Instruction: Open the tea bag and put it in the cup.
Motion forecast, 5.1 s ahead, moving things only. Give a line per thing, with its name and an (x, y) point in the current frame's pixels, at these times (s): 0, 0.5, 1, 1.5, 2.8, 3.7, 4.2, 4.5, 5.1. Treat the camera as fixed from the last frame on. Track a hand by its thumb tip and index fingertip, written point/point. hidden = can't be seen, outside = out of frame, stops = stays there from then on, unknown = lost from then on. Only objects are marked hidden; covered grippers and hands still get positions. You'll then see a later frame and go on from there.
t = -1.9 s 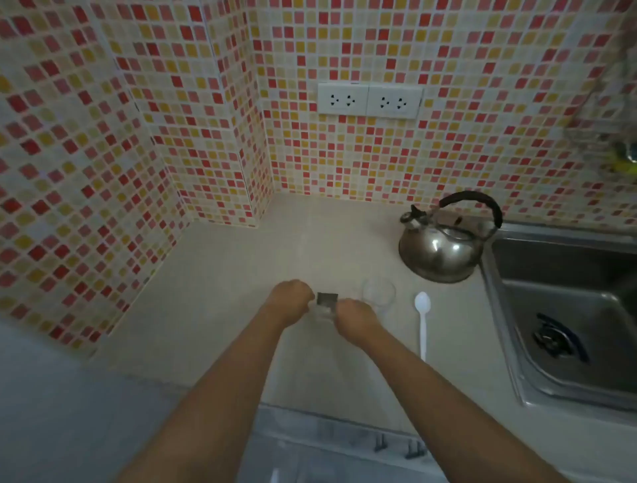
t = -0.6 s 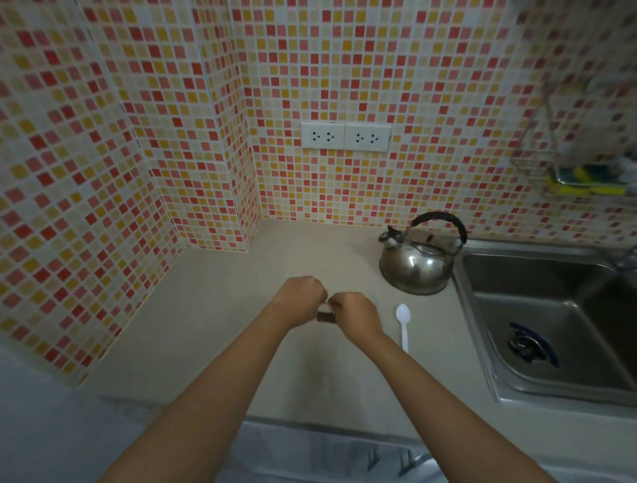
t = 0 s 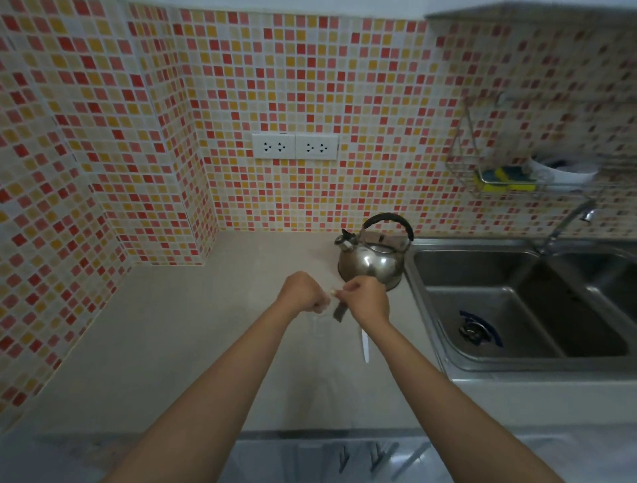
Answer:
small clear plastic tea packet: (339, 309) (334, 302) (336, 305) (333, 299) (332, 291) (311, 287) (310, 292) stops
white plastic spoon: (364, 341) (364, 341) (364, 341) (364, 341) (364, 341) (364, 341) (362, 327) (369, 289) (344, 293)
left hand: (326, 304)/(324, 304) (340, 313)/(336, 310) (342, 312)/(335, 309) (339, 306)/(328, 304) (339, 295)/(340, 277) (327, 291)/(316, 268) (322, 302)/(313, 277) (324, 301)/(317, 277) (322, 306)/(319, 280)
right hand: (334, 289)/(343, 291) (334, 301)/(338, 309) (342, 301)/(339, 307) (336, 294)/(334, 305) (337, 287)/(343, 295) (361, 301)/(365, 306) (366, 336)/(372, 336) (383, 309)/(376, 301) (361, 306)/(353, 296)

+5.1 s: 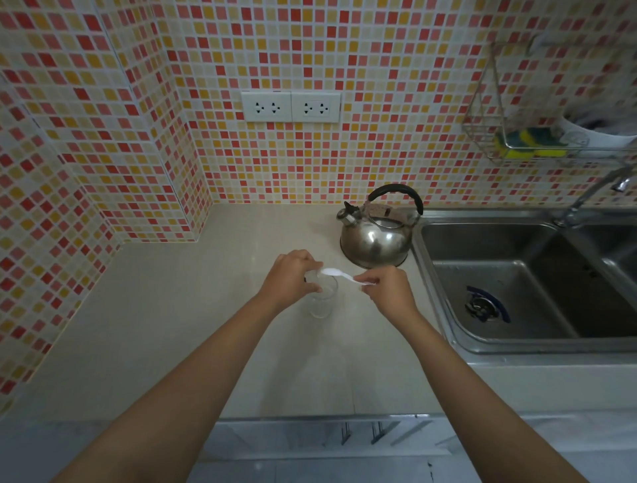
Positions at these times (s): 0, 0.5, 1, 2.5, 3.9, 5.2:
small clear plastic tea packet: (312, 276) hidden hidden hidden (323, 261) (332, 260)
white plastic spoon: (347, 277) (352, 281) (357, 281) (367, 282) (371, 325) (371, 325)
left hand: (323, 289)/(320, 260) (313, 282)/(318, 267) (313, 281)/(319, 273) (305, 273)/(310, 273) (317, 260)/(322, 254) (333, 266)/(328, 259)
right hand: (365, 289)/(357, 278) (373, 290)/(360, 280) (375, 284)/(360, 272) (380, 292)/(377, 289) (332, 260)/(331, 257) (342, 255)/(338, 255)

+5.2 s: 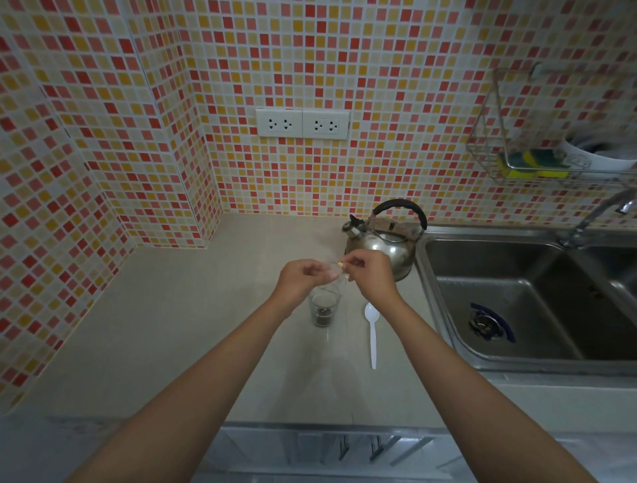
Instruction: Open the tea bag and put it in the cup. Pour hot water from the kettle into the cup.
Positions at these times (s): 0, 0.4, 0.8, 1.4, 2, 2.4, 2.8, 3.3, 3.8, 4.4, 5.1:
small clear plastic tea packet: (335, 271) (331, 272) (328, 281) (309, 278) (273, 315) (272, 321) stops
steel kettle with black handle: (383, 248) (383, 248) (383, 248) (383, 248) (383, 248) (383, 248) (383, 248) (379, 251) (382, 255) (390, 247) (399, 293)
left hand: (336, 276)/(331, 269) (322, 285)/(320, 281) (317, 285)/(315, 283) (299, 286)/(297, 280) (259, 318)/(262, 312) (262, 323)/(261, 318) (266, 293)/(266, 291) (339, 230)/(337, 224) (355, 219)/(352, 218) (354, 212)/(352, 203) (340, 264)/(342, 251)
right hand: (345, 265)/(341, 265) (345, 265)/(343, 264) (337, 268)/(337, 269) (326, 277)/(321, 272) (296, 316)/(291, 304) (291, 322)/(287, 318) (294, 307)/(297, 305) (389, 216)/(405, 198) (392, 215)/(391, 209) (390, 202)/(386, 185) (374, 241)/(368, 223)

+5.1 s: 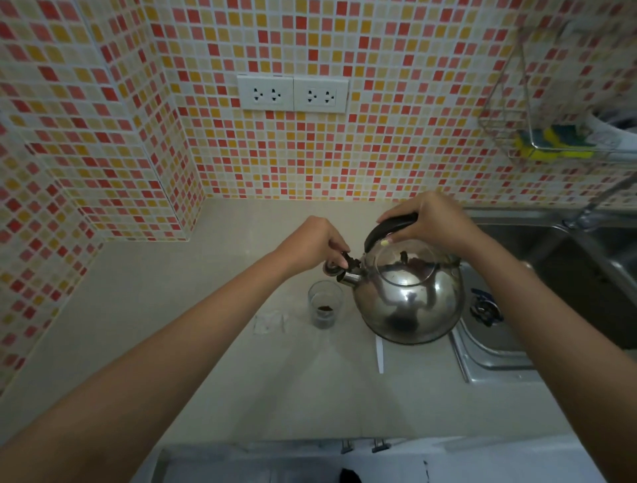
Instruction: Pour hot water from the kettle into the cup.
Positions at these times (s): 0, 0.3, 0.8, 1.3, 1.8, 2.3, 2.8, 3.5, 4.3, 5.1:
steel kettle with black handle: (408, 291) (409, 298) (406, 299) (410, 299) (410, 297) (411, 298) (411, 299) (411, 282) (390, 238) (381, 236)
left hand: (346, 264)/(347, 248) (341, 274)/(342, 257) (337, 278)/(338, 261) (339, 277)/(339, 261) (340, 277)/(340, 260) (343, 275)/(343, 258) (343, 276)/(343, 260) (346, 254)/(345, 240) (353, 212)/(349, 204) (351, 204)/(340, 197)
right hand: (386, 239)/(378, 217) (378, 248)/(369, 227) (371, 252)/(362, 231) (372, 252)/(363, 234) (372, 250)/(364, 233) (377, 250)/(368, 233) (376, 251)/(368, 235) (402, 228)/(394, 213) (398, 201)/(395, 185) (396, 197)/(390, 186)

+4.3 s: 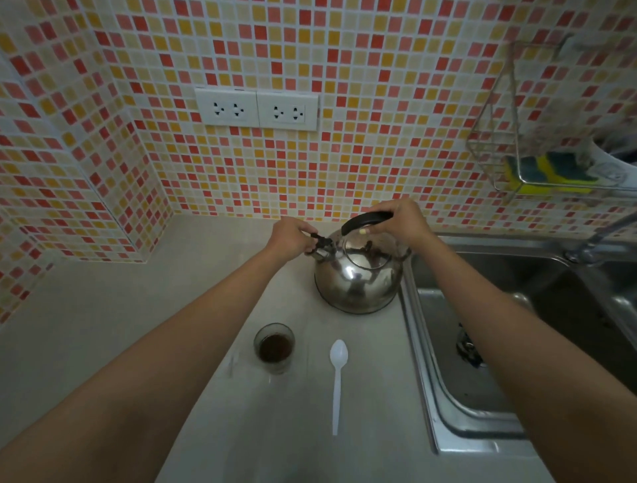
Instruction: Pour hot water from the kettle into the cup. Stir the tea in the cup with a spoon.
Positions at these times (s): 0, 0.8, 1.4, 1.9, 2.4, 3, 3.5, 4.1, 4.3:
white plastic spoon: (337, 383) (337, 383) (337, 383) (346, 378) (348, 322) (298, 334) stops
left hand: (315, 244)/(313, 234) (317, 233)/(308, 223) (281, 352)/(277, 310) (279, 378)/(274, 328) stops
right hand: (366, 234)/(364, 216) (368, 227)/(362, 214) (328, 333)/(333, 318) (337, 406)/(345, 407) (345, 335)/(344, 333) (282, 340)/(277, 341) (284, 333)/(281, 341) (282, 339)/(277, 345) (282, 336)/(277, 347)

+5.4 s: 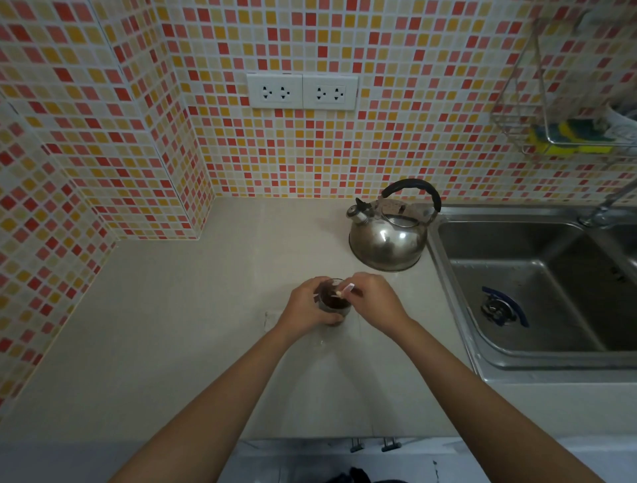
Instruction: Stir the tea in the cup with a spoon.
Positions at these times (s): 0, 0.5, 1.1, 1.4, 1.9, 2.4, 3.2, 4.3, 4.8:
white plastic spoon: (344, 291) (344, 289) (346, 287) (346, 285) (343, 286) (340, 287) (343, 283) (340, 289) (355, 284)
right hand: (345, 285)/(342, 296) (342, 284)/(338, 294) (345, 283)/(339, 289) (346, 281)/(340, 288) (342, 285)/(338, 291) (336, 284)/(335, 291) (347, 277)/(342, 282) (342, 288)/(340, 295) (357, 280)/(353, 283)

